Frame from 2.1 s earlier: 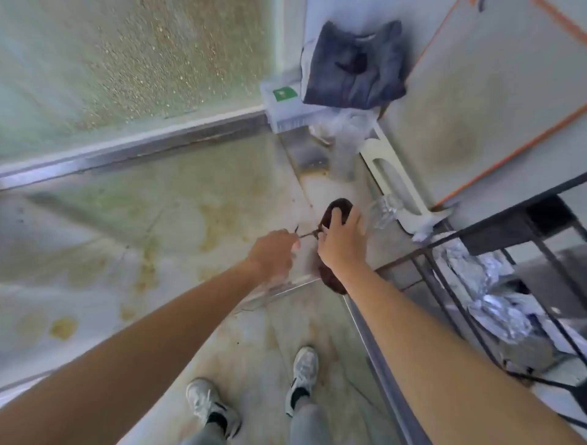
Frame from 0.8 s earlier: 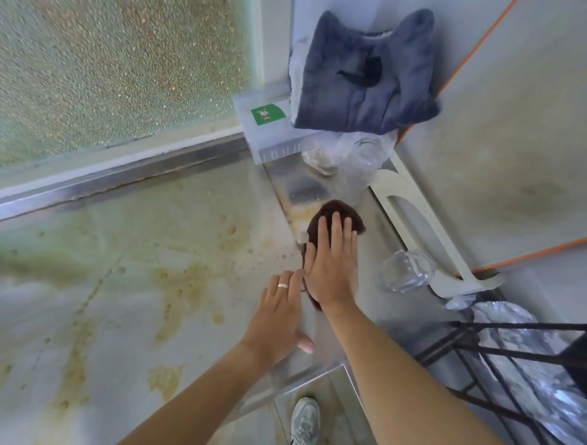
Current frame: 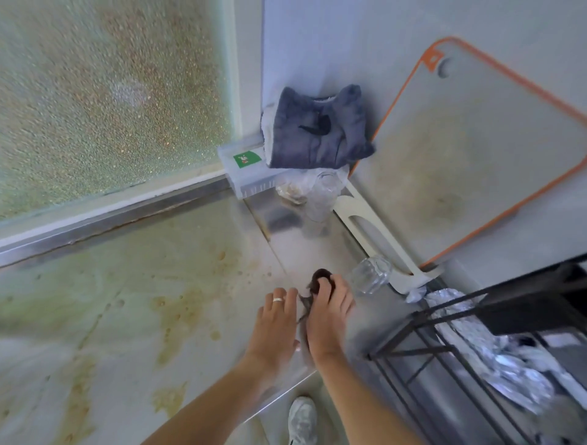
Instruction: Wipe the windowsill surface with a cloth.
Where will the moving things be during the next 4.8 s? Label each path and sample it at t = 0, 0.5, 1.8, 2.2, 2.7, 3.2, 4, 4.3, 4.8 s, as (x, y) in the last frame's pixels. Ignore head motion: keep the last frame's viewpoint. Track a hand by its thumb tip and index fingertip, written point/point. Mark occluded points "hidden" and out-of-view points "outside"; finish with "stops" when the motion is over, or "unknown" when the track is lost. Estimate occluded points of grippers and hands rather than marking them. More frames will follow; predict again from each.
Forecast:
dark brown cloth: (320, 298) (334, 254) (327, 276) (285, 239) (270, 237) (295, 269) (264, 224) (255, 216) (266, 214)
left hand: (304, 339)/(293, 285) (302, 319)/(294, 264) (299, 321)/(280, 267) (288, 310)/(263, 248) (289, 311)/(262, 252) (287, 304)/(256, 261) (239, 246)/(241, 231) (224, 241)/(229, 224) (243, 181)/(230, 173)
right hand: (319, 301)/(324, 283) (321, 245)/(333, 234) (315, 274)/(324, 265) (273, 235)/(277, 218) (264, 238)/(258, 224) (290, 277)/(292, 256) (245, 224)/(252, 201) (230, 209)/(242, 197) (257, 210)/(260, 195)

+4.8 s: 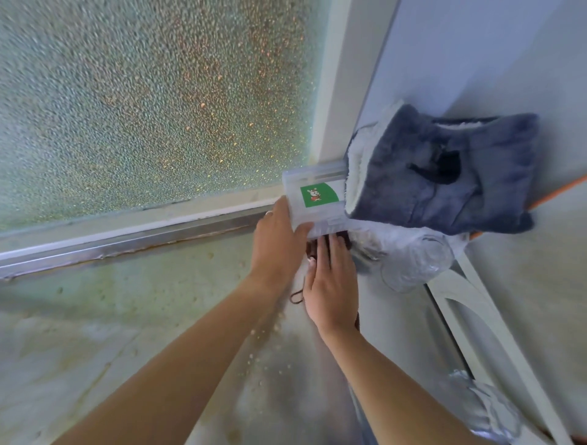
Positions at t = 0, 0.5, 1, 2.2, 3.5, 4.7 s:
dark brown cloth: (328, 266) (319, 271) (303, 272) (235, 260) (186, 363) outside
left hand: (307, 223)/(293, 208) (307, 226)/(290, 210) (208, 254)/(201, 225) (159, 259)/(155, 241) (132, 339)/(148, 298) (136, 425)/(140, 383)
right hand: (318, 260)/(325, 237) (300, 257)/(298, 252) (288, 256)/(298, 237) (224, 259)/(227, 235) (168, 348)/(162, 345) (179, 425)/(162, 396)

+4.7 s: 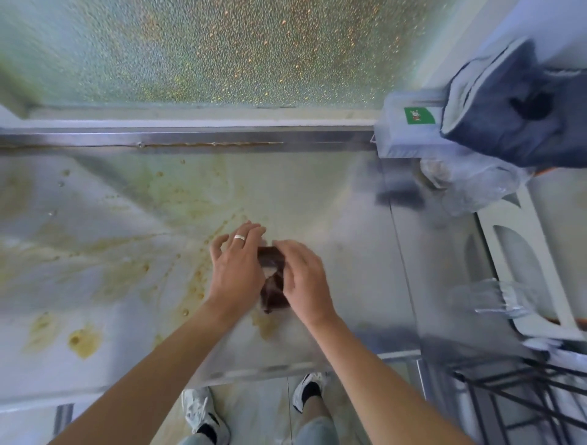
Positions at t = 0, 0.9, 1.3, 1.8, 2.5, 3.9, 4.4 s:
dark brown cloth: (275, 278) (269, 299) (391, 318) (297, 317) (250, 309) (180, 325) (176, 257)
left hand: (256, 259)/(261, 232) (247, 301)/(253, 276) (251, 317)/(264, 287) (217, 326)/(228, 298) (131, 331)/(138, 295) (119, 318)/(138, 292) (113, 292)/(130, 269)
right hand: (290, 262)/(277, 243) (262, 300)/(258, 286) (398, 324)/(404, 308) (290, 328)/(300, 306) (257, 314)/(262, 298) (158, 338)/(184, 310) (165, 270)/(174, 243)

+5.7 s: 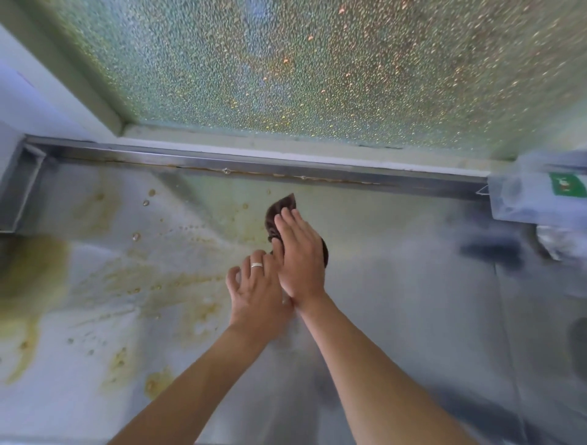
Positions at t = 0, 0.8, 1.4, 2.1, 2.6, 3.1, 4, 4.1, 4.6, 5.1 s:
dark brown cloth: (291, 229) (340, 206) (262, 205) (265, 195) (232, 201) (234, 227) (227, 221) (226, 223) (220, 207) (198, 199)
left hand: (284, 293)/(268, 261) (280, 235)/(265, 220) (226, 226)/(224, 207) (212, 227)/(210, 209) (198, 241)/(196, 215) (207, 223)/(219, 210) (208, 220)/(209, 211) (204, 210)/(206, 205) (173, 214)/(179, 196) (155, 205)/(161, 188)
right hand: (280, 236)/(281, 218) (331, 200)/(347, 187) (254, 200)/(253, 192) (254, 194)/(259, 181) (221, 201)/(216, 196) (244, 217)/(256, 214) (239, 171)/(238, 184) (252, 170)/(256, 170) (234, 209)/(239, 192) (186, 194)/(197, 170)

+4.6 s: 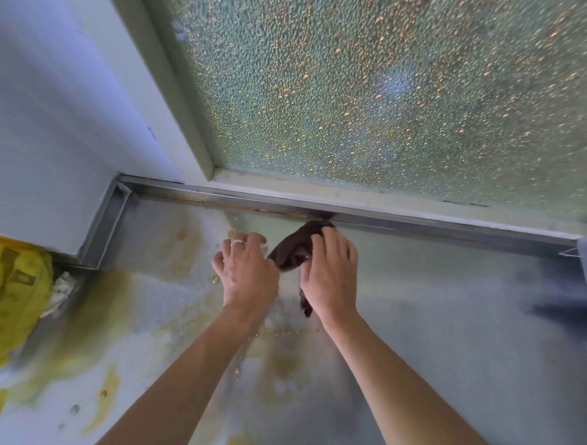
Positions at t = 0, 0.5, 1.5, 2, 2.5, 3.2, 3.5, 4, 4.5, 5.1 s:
dark brown cloth: (302, 255) (279, 245) (268, 246) (201, 243) (279, 256) (204, 239) (201, 250) (198, 242) (164, 233) (141, 225)
left hand: (258, 262)/(263, 242) (238, 249)/(243, 232) (151, 261)/(171, 224) (154, 262)/(167, 225) (168, 277)/(166, 240) (169, 285)/(162, 234) (168, 283)/(159, 231) (176, 292)/(138, 235) (166, 284)/(129, 228) (111, 280)/(99, 251)
right hand: (314, 257)/(318, 239) (269, 240)/(279, 215) (254, 245)/(274, 223) (197, 249)/(189, 225) (284, 258)/(291, 234) (189, 234)/(196, 213) (190, 248)/(186, 230) (188, 234)/(193, 211) (152, 231)/(150, 208) (131, 232)/(131, 203)

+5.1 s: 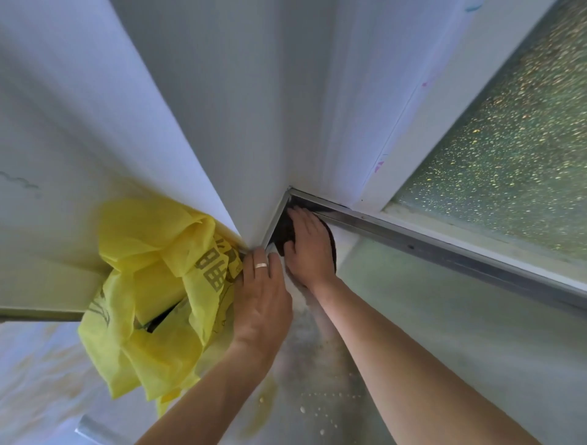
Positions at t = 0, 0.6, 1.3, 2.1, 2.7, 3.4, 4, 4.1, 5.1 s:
dark brown cloth: (301, 239) (297, 236) (293, 271) (367, 353) (328, 348) (447, 384) (379, 423) (365, 439) outside
left hand: (282, 289)/(274, 259) (279, 295)/(273, 271) (266, 303)/(267, 272) (252, 365)/(257, 341) (246, 366)/(259, 351) (292, 417)/(313, 395) (297, 410)/(315, 398) (297, 413)/(314, 399) outside/(365, 442)
right hand: (293, 244)/(294, 215) (293, 244)/(289, 216) (290, 281)/(274, 257) (386, 342)/(369, 321) (319, 351)/(313, 326) (456, 381)/(464, 356) (364, 427)/(365, 396) outside/(352, 417) outside/(374, 442)

